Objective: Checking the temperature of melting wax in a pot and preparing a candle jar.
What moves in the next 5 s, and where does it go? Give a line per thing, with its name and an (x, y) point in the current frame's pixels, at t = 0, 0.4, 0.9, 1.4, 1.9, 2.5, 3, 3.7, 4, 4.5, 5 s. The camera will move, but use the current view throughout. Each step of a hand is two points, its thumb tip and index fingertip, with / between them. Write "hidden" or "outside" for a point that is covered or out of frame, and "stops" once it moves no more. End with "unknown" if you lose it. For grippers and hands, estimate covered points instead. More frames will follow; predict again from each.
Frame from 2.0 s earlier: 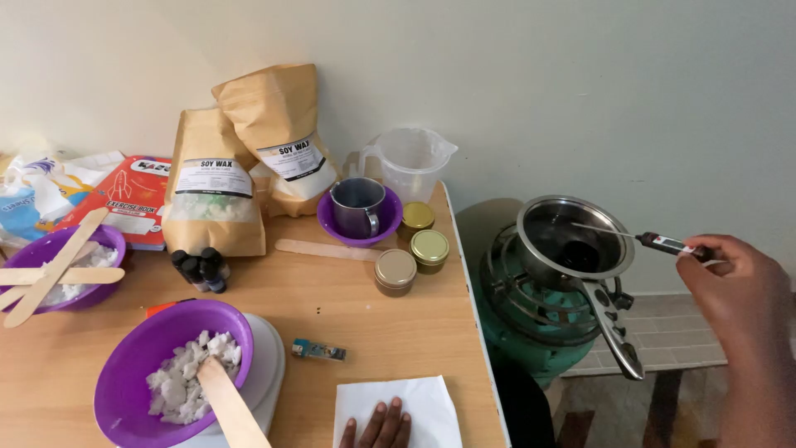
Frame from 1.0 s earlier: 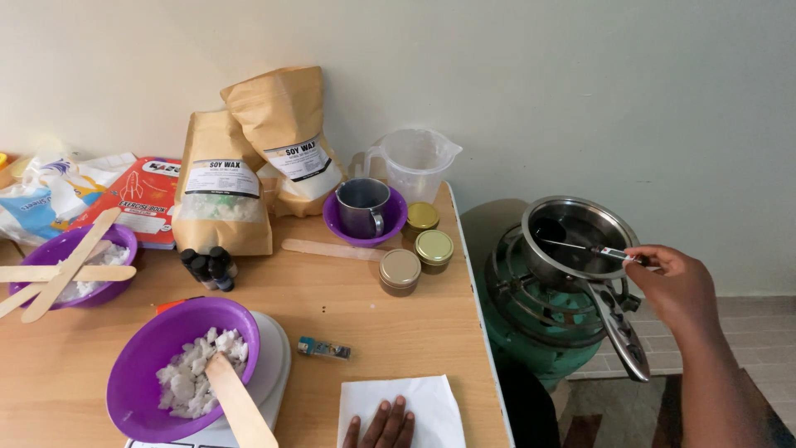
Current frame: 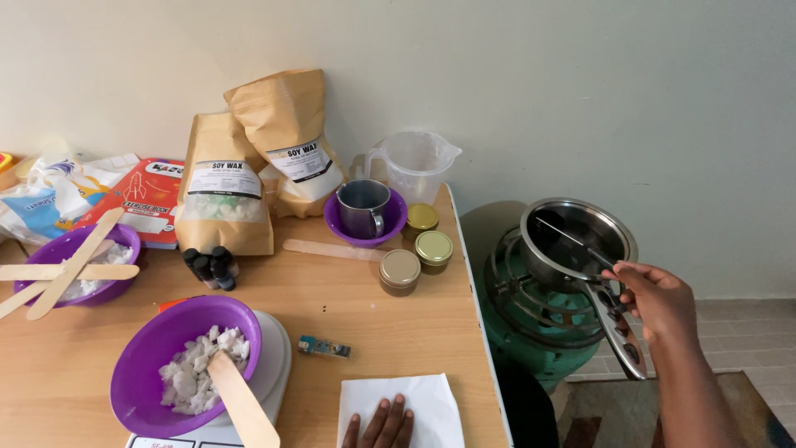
digital probe thermometer: (592, 253) (594, 254) (598, 256) (628, 240) (600, 252) (589, 254) (593, 253) (657, 240) (659, 227) (628, 220) (642, 220)
small black candle tin: (546, 225) (546, 225) (546, 225) (546, 225) (546, 225) (546, 225) (546, 225) (546, 225) (546, 225) (546, 225) (567, 224)
left hand: (403, 433)/(408, 409) (400, 433)/(407, 410) (400, 435)/(408, 411) (404, 434)/(408, 410) (403, 431)/(408, 412) (404, 434)/(409, 411) (404, 433)/(409, 410) (531, 294)/(530, 266) (558, 239)/(548, 216) (566, 230)/(557, 230) (558, 225)/(566, 210)
right hand: (620, 268)/(616, 267) (621, 272)/(618, 268) (630, 274)/(627, 273) (653, 255)/(649, 248) (616, 259)/(611, 258) (615, 266)/(611, 267) (617, 267)/(624, 272) (664, 260)/(657, 259) (655, 253)/(650, 250) (644, 252)/(635, 250) (656, 255)/(646, 252)

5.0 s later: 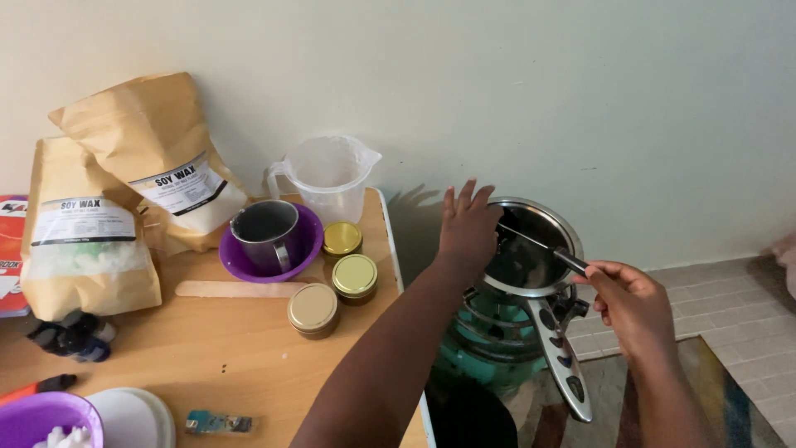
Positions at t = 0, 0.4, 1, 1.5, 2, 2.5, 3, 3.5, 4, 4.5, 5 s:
digital probe thermometer: (560, 255) (598, 263) (635, 298) (651, 331) outside outside outside stops
small black candle tin: (507, 227) (510, 226) (520, 211) (537, 227) (408, 399) outside outside outside outside outside outside
left hand: (492, 235)/(500, 216) (496, 229)/(498, 225) (502, 207)/(487, 217) (517, 231)/(518, 247) outside outside outside outside outside outside outside
right hand: (593, 272)/(583, 268) (644, 287)/(636, 286) (682, 333)/(678, 338) (694, 364)/(674, 366) outside (395, 429)/(395, 410) outside outside outside outside outside

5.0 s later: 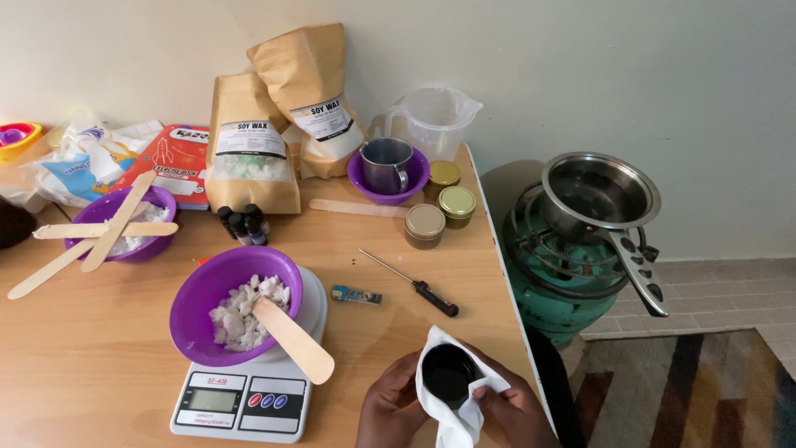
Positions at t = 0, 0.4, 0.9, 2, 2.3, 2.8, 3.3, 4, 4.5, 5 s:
small black candle tin: (449, 373) (451, 376) (450, 380) (464, 402) (461, 401) (463, 403) (467, 408) (466, 406) (465, 405) (490, 387)
white paper towel sheet: (453, 406) (454, 408) (459, 416) (471, 424) (473, 422) (471, 429) (476, 431) (473, 432) (470, 430) (498, 416)
left hand: (447, 394)/(438, 353) (448, 396)/(441, 353) (451, 400)/(445, 367) (488, 420)/(485, 394) (478, 421)/(476, 399) (472, 417)/(482, 385) (498, 421)/(494, 389) (524, 393)/(505, 411) (459, 418)/(454, 414) (496, 410)/(493, 362)
right hand: (475, 385)/(457, 346) (449, 405)/(450, 343) (478, 379)/(456, 351) (498, 379)/(462, 381) (487, 387)/(464, 372) (498, 392)/(481, 368) (510, 383)/(465, 377) (508, 394)/(475, 379) (502, 406)/(471, 374) (513, 351)/(538, 373)

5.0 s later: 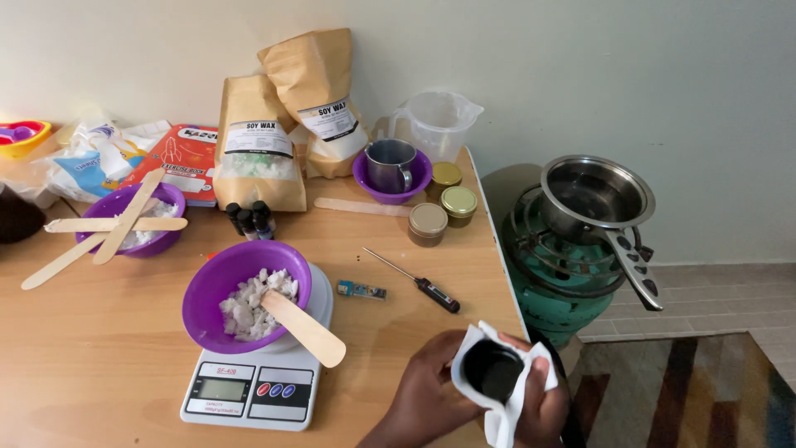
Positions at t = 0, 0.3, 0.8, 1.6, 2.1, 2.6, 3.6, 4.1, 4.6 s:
small black candle tin: (493, 371) (493, 300) (493, 301) (484, 315) (485, 324) (475, 316) (426, 272) (431, 269) (419, 267)
white paper towel sheet: (501, 392) (488, 325) (488, 323) (495, 345) (498, 349) (502, 336) (485, 315) (501, 294) (498, 291)
left hand: (498, 392)/(495, 348) (478, 314)/(480, 294) (447, 314)/(459, 307) (495, 352)/(481, 277) (490, 337)/(488, 293) (487, 336)/(485, 276) (424, 282)/(430, 244) (452, 295)/(409, 251) (395, 270)/(420, 248)
right hand: (514, 337)/(538, 357) (517, 303)/(542, 287) (520, 272)/(484, 277) (527, 271)/(494, 290) (534, 269)/(503, 302) (528, 273)/(497, 277) (512, 278)/(480, 281) (509, 298)/(537, 288) (529, 283)/(516, 272)

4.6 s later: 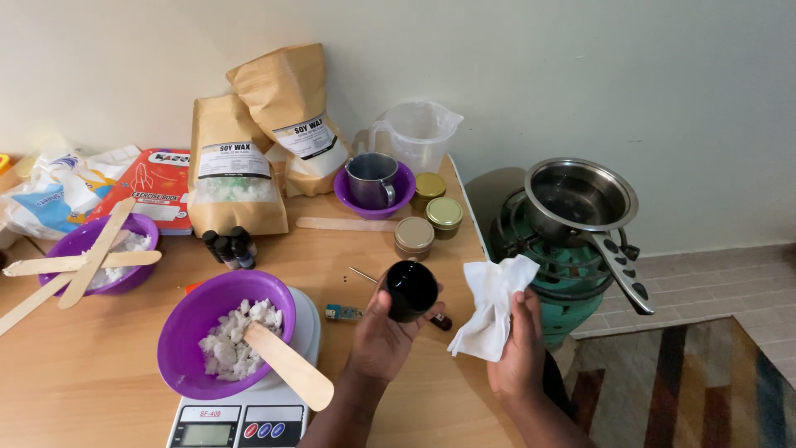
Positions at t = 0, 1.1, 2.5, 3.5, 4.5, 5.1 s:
small black candle tin: (409, 290) (386, 304) (293, 392) (396, 307) (444, 351) (459, 320)
white paper towel sheet: (491, 306) (434, 388) stops
small crumpled white tissue: hidden hidden outside outside (435, 339) (464, 317)
left hand: (384, 296)/(408, 269) (362, 278)/(417, 284) outside outside (443, 368)/(438, 355) (434, 289)/(473, 309)
right hand: (523, 296)/(508, 284) (487, 350)/(494, 319) (331, 351)/(315, 312) (403, 258)/(384, 269) (439, 386)/(462, 307) (449, 354)/(483, 288)

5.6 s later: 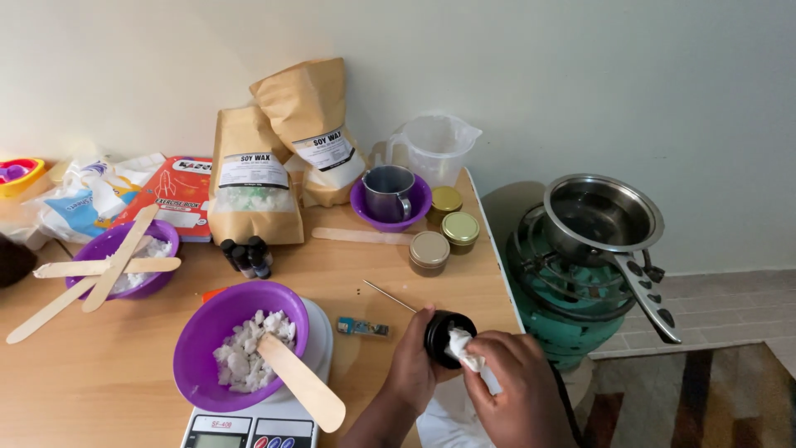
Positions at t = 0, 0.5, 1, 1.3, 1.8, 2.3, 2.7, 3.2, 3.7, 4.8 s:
small black candle tin: (449, 339) (439, 335) (441, 341) (446, 343) (442, 345) (440, 339) (439, 340) (436, 338) stops
small crumpled white tissue: (465, 348) (433, 349) (429, 348) (433, 345) (424, 342) (430, 328) (425, 326) (430, 321) (424, 314) (426, 355)
left hand: (429, 308)/(449, 319) (418, 305)/(435, 321) (419, 311)/(428, 326) (426, 312)/(441, 322) (426, 313)/(438, 329) (419, 317)/(434, 323) (420, 313)/(429, 328) (415, 310)/(417, 327) (405, 307)/(416, 324) (410, 308)/(412, 330)
right hand: (467, 361)/(468, 350) (444, 371)/(433, 358) (447, 387)/(431, 332) (476, 383)/(441, 354) (469, 374)/(434, 359) (461, 370)/(437, 335) (481, 387)/(426, 358) (467, 368)/(426, 349) (469, 359)/(432, 327) (456, 377)/(430, 354)

